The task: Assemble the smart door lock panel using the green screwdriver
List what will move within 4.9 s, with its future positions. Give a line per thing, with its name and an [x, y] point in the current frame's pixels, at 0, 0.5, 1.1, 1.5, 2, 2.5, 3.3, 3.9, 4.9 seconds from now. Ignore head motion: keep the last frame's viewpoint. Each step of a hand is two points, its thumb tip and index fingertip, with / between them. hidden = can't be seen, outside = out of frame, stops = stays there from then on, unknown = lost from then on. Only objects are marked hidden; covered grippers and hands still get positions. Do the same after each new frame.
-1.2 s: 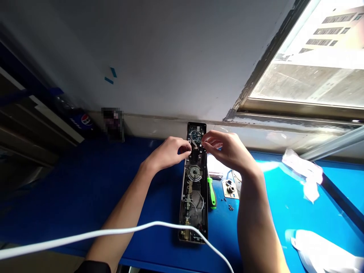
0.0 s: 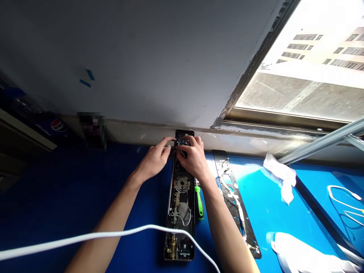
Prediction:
thin white lock wire: [171, 184] [171, 184] [171, 184] [164, 185] [169, 185] [169, 188] stops
left hand: [172, 147]/[177, 140] [173, 148]/[178, 142] [180, 162]/[172, 169] [169, 157]/[158, 168] [172, 148]/[171, 157] [173, 150]/[174, 148] [178, 152]/[179, 142] [181, 159]/[180, 138] [180, 164]/[182, 140]
right hand: [178, 150]/[174, 149] [178, 148]/[173, 150] [177, 152]/[173, 152] [180, 156]/[174, 154] [176, 155]/[172, 156] [178, 155]/[169, 156] [182, 155]/[183, 156] [192, 162]/[192, 156] [191, 163]/[188, 167]

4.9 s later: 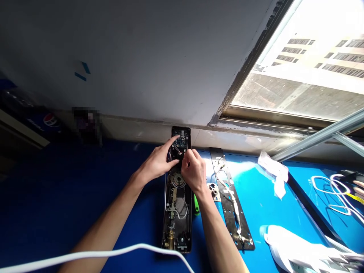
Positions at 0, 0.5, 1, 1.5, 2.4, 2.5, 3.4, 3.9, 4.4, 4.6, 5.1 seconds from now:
green and black screwdriver: [196, 203] [196, 203] [196, 203] [196, 203] [196, 203] [196, 203] [203, 190] [227, 147] [217, 140] [209, 139] [201, 139]
left hand: [177, 160]/[179, 136] [177, 161]/[180, 136] [178, 161]/[180, 137] [177, 161]/[179, 136] [177, 162]/[179, 136] [178, 162]/[179, 136] [178, 163]/[182, 140] [177, 164]/[180, 137] [176, 165]/[180, 140] [178, 166]/[185, 150] [179, 166]/[188, 156]
right hand: [188, 159]/[184, 163] [188, 160]/[187, 166] [189, 162]/[190, 168] [187, 162]/[192, 169] [187, 161]/[195, 172] [191, 158]/[198, 171] [193, 176]/[196, 172] [218, 148]/[224, 139] [207, 142]/[216, 125] [201, 140]/[207, 125] [196, 140]/[194, 127]

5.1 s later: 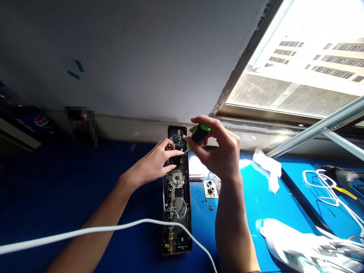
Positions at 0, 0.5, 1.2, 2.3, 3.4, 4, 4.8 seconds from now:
green and black screwdriver: [197, 136] [195, 137] [197, 140] [202, 143] [201, 146] [205, 143] [215, 138]
left hand: [176, 164]/[185, 154] [177, 168]/[186, 157] [180, 166]/[182, 145] [180, 169]/[181, 143] [175, 160]/[177, 147] [179, 161]/[183, 152] [184, 163]/[186, 158]
right hand: [192, 137]/[190, 123] [189, 140]/[188, 128] [189, 143]/[186, 133] [194, 143]/[188, 133] [197, 144]/[192, 137] [194, 145]/[193, 133] [211, 142]/[207, 126]

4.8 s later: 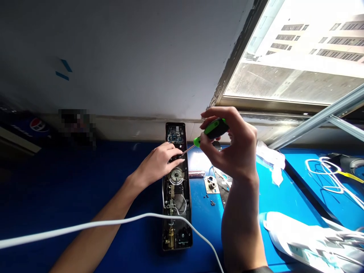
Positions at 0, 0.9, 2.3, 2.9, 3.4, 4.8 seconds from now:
green and black screwdriver: [209, 133] [242, 162] [238, 161] [240, 164] [238, 161] [176, 154]
left hand: [182, 160]/[184, 155] [205, 172]/[204, 178] [204, 183]/[206, 188] unknown
right hand: [206, 137]/[200, 120] [238, 165]/[231, 151] [234, 164]/[227, 151] [235, 168]/[228, 154] [232, 163]/[227, 152] [168, 159]/[164, 147]

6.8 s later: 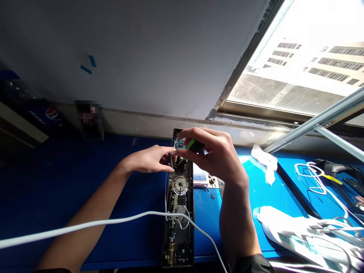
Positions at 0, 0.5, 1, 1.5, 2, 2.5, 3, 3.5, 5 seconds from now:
green and black screwdriver: [193, 146] [193, 148] [195, 145] [194, 146] [196, 145] [195, 145] [195, 143] [212, 138] [244, 151]
right hand: [186, 150]/[178, 140] [189, 152]/[178, 138] [189, 149]/[186, 143] [191, 151]/[182, 141] [190, 150]/[185, 139] [192, 149]/[186, 141] [190, 149]/[185, 139] [208, 144]/[207, 130] [240, 154]/[237, 146]

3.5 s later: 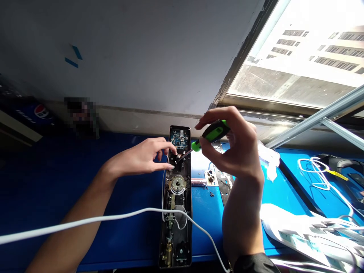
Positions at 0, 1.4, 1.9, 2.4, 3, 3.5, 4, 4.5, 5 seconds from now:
green and black screwdriver: [208, 136] [245, 148] [226, 130] [188, 134] [182, 135] [184, 138] [177, 148] [183, 141] [188, 138]
right hand: [205, 143]/[202, 128] [240, 152]/[237, 143] [216, 136]/[218, 123] [185, 136]/[179, 127] [166, 139]/[172, 130] [182, 144]/[167, 130] [172, 148]/[155, 137] [170, 141]/[168, 133] [181, 140]/[170, 124]

